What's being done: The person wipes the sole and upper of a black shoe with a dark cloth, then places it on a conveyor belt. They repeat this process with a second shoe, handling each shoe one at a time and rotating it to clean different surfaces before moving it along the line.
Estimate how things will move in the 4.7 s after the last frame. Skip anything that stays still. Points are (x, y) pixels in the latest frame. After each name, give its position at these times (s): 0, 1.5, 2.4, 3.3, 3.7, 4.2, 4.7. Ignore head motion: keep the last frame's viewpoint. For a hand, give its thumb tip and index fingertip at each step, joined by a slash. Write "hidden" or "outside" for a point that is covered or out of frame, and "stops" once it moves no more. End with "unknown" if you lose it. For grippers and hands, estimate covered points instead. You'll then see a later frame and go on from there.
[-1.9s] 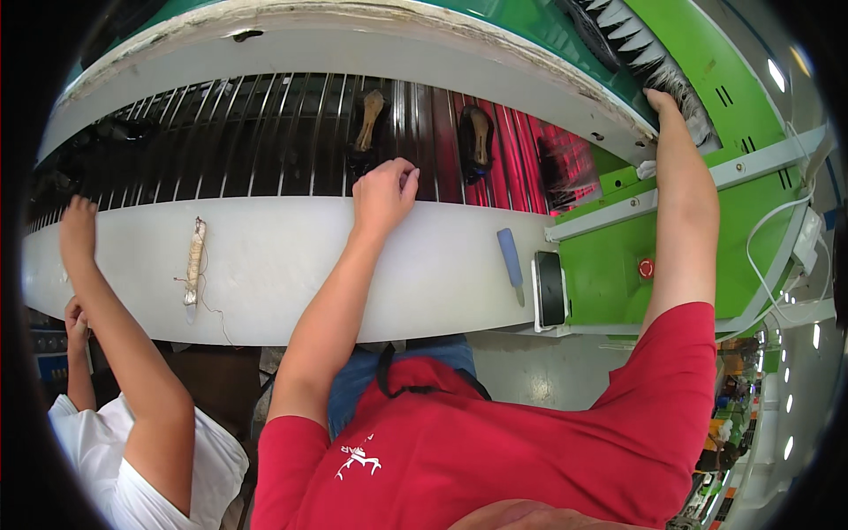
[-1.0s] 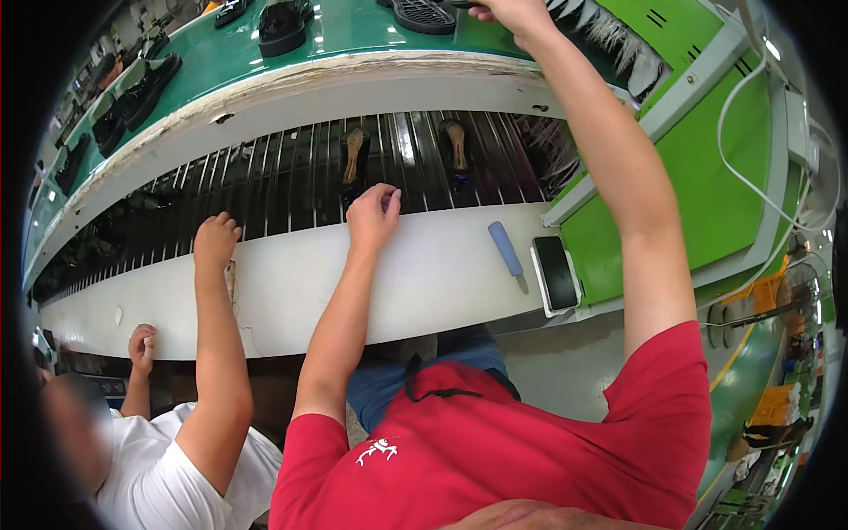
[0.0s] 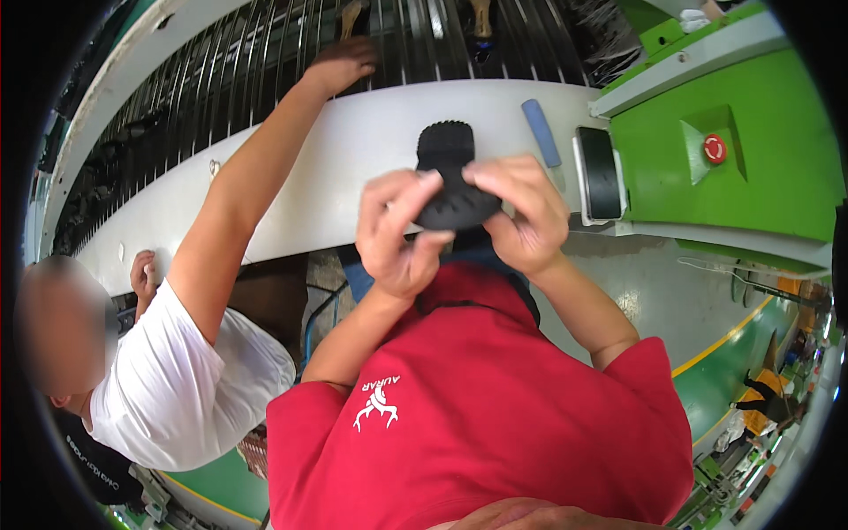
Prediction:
black rubber shoe sole: (450, 179) (413, 146) (405, 143) (402, 135) (376, 138) (376, 130) (405, 130)
glossy black shoe upper on green last: (481, 24) (460, 17) (487, 103) (494, 122) (488, 114) (486, 119) (499, 121)
left hand: (459, 227)/(431, 178) (365, 81)/(363, 88) (359, 82)/(355, 81) (349, 60)/(359, 45) (340, 67)/(344, 51) (308, 53)/(354, 43) (286, 61)/(378, 34)
right hand: (468, 204)/(477, 176) (442, 35)/(486, 6) (478, 114)/(483, 87) (471, 186)/(521, 123) (463, 190)/(520, 127) (460, 192)/(518, 131) (477, 189)/(528, 127)

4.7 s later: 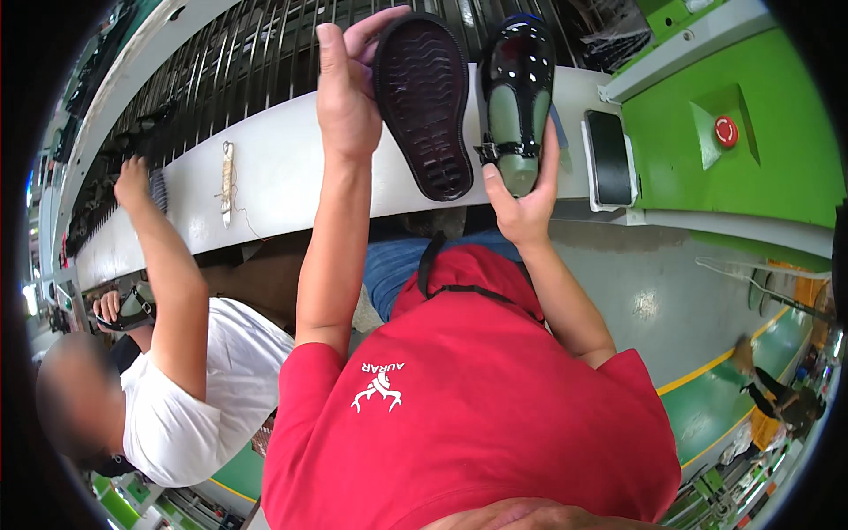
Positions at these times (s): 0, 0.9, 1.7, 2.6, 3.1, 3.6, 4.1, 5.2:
black rubber shoe sole: (424, 109) (409, 76) (413, 75) (420, 74) (419, 75) (455, 101) (455, 122) (373, 181)
glossy black shoe upper on green last: (515, 103) (466, 169) (461, 169) (455, 170) (455, 172) (518, 145) (512, 144) (362, 239)
left hand: (309, 35)/(399, 15) (464, 129)/(410, 48) (461, 125)/(408, 51) (463, 123)/(412, 55) (450, 118)/(414, 50) (463, 154)/(426, 84) (444, 154)/(431, 122) (270, 199)/(308, 164)
right hand: (491, 170)/(545, 112) (461, 256)/(500, 176) (461, 254)/(503, 173) (462, 253)/(503, 173) (462, 254)/(499, 173) (512, 237)/(530, 161) (523, 228)/(531, 162) (417, 260)/(421, 201)

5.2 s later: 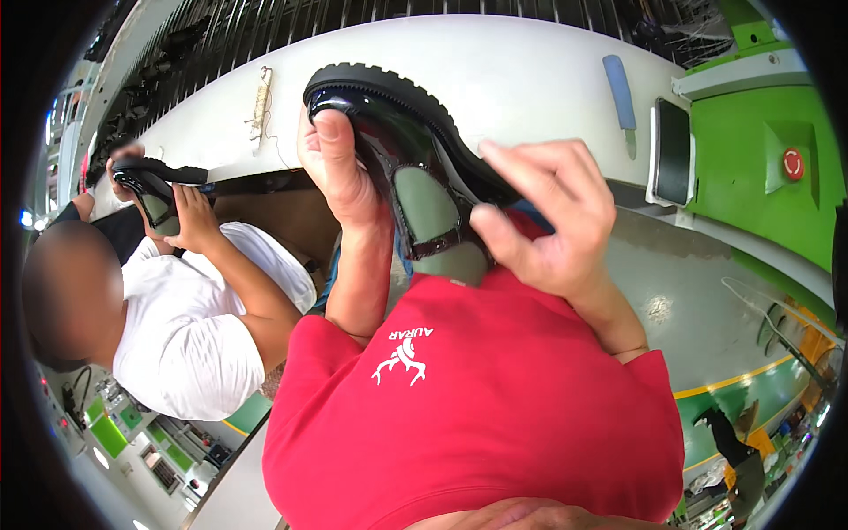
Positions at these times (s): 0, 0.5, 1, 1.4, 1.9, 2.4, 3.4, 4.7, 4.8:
black rubber shoe sole: (435, 117) (463, 127) (489, 151) (486, 157) (465, 104) (494, 95) (455, 144) (577, 43) (571, 38)
glossy black shoe upper on green last: (411, 179) (443, 210) (457, 214) (446, 205) (442, 165) (468, 157) (514, 136) (491, 29) (485, 22)
left hand: (311, 119)/(361, 88) (346, 123)/(401, 104) (374, 124)/(426, 112) (359, 110)/(423, 102) (368, 92)/(369, 69) (403, 64)/(388, 61) (385, 52)/(431, 20) (536, 44)/outside (527, 34)/outside
right hand: (471, 213)/(490, 147) (464, 146)/(456, 114) (467, 95)/(455, 98) (469, 119)/(451, 99) (473, 269)/(500, 209) (496, 231)/(500, 207) (579, 195)/(571, 151) outside outside

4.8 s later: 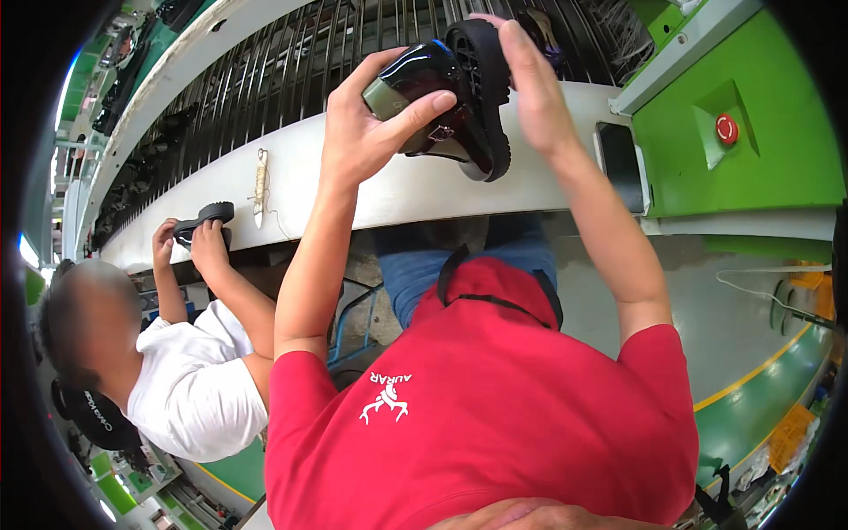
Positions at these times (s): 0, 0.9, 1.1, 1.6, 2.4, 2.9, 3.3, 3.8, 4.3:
black rubber shoe sole: (490, 95) (518, 98) (522, 100) (545, 108) (412, 194) (429, 187) (440, 193) (472, 187) (472, 181)
glossy black shoe upper on green last: (424, 99) (464, 104) (466, 105) (501, 118) (387, 164) (416, 164) (424, 171) (458, 163) (457, 160)
left hand: (453, 102)/(417, 59) (479, 112)/(449, 69) (483, 117)/(452, 71) (525, 145)/(490, 82) (315, 151)/(348, 128) (433, 208)/(396, 152) (430, 214)/(403, 158) (460, 192)/(446, 117) (453, 193)/(442, 118)
right hand: (516, 26)/(471, 20) (543, 50)/(482, 47) (547, 54)/(493, 54) (563, 78)/(512, 71) (456, 198)/(448, 117) (461, 188)/(440, 165) (452, 192)/(471, 90) (485, 195)/(482, 142) (480, 189)/(483, 140)

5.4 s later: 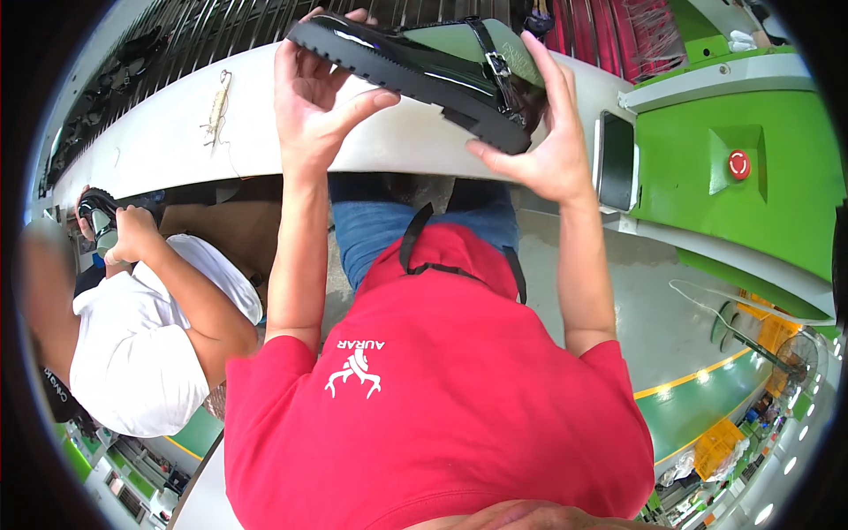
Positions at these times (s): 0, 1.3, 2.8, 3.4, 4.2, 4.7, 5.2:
black rubber shoe sole: (417, 87) (440, 116) (432, 129) (420, 126) (432, 105) (433, 114) (460, 146)
glossy black shoe upper on green last: (444, 61) (454, 87) (443, 102) (438, 96) (448, 84) (454, 94) (476, 112)
left hand: (401, 94)/(326, 10) (428, 122)/(398, 58) (414, 136)/(383, 72) (383, 123)/(354, 54) (384, 93)/(355, 48) (378, 101)/(357, 53) (477, 167)/(507, 57)
right hand: (477, 144)/(529, 35) (462, 152)/(517, 64) (461, 157)/(512, 71) (478, 139)/(543, 60) (472, 145)/(526, 60) (469, 149)/(522, 65) (469, 149)/(520, 75)

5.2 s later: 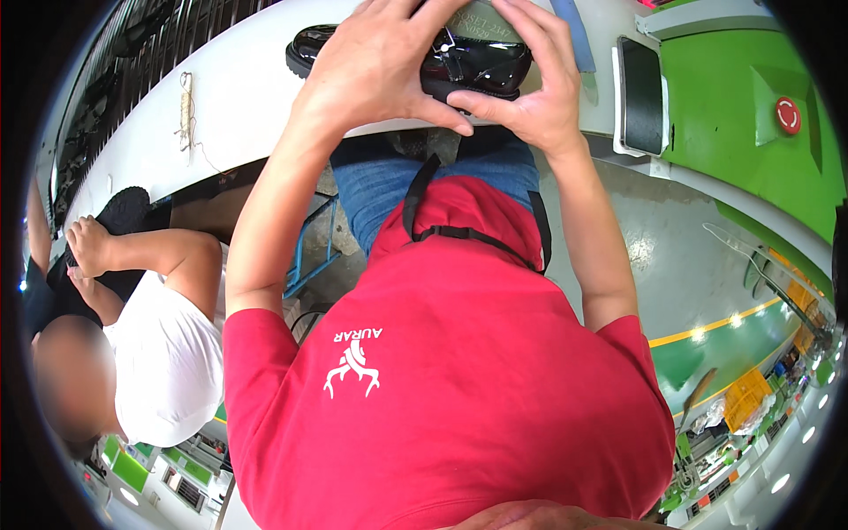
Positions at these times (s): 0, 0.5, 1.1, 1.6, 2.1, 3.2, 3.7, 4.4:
black rubber shoe sole: (444, 93) (297, 95) (407, 116) (374, 95) (292, 140) (339, 110) (417, 147) (315, 141)
glossy black shoe upper on green last: (457, 50) (411, 93) (405, 60) (354, 32) (254, 53) (302, 38) (382, 64) (290, 76)
left hand: (469, 114)/outside (451, 137)/(443, 48) (451, 133)/outside (435, 124)/outside (412, 203)/outside (358, 201)/outside (446, 216)/(305, 3) (285, 191)/(190, 81)
right hand: (457, 94)/outside (500, 75)/(481, 16) outside outside unknown

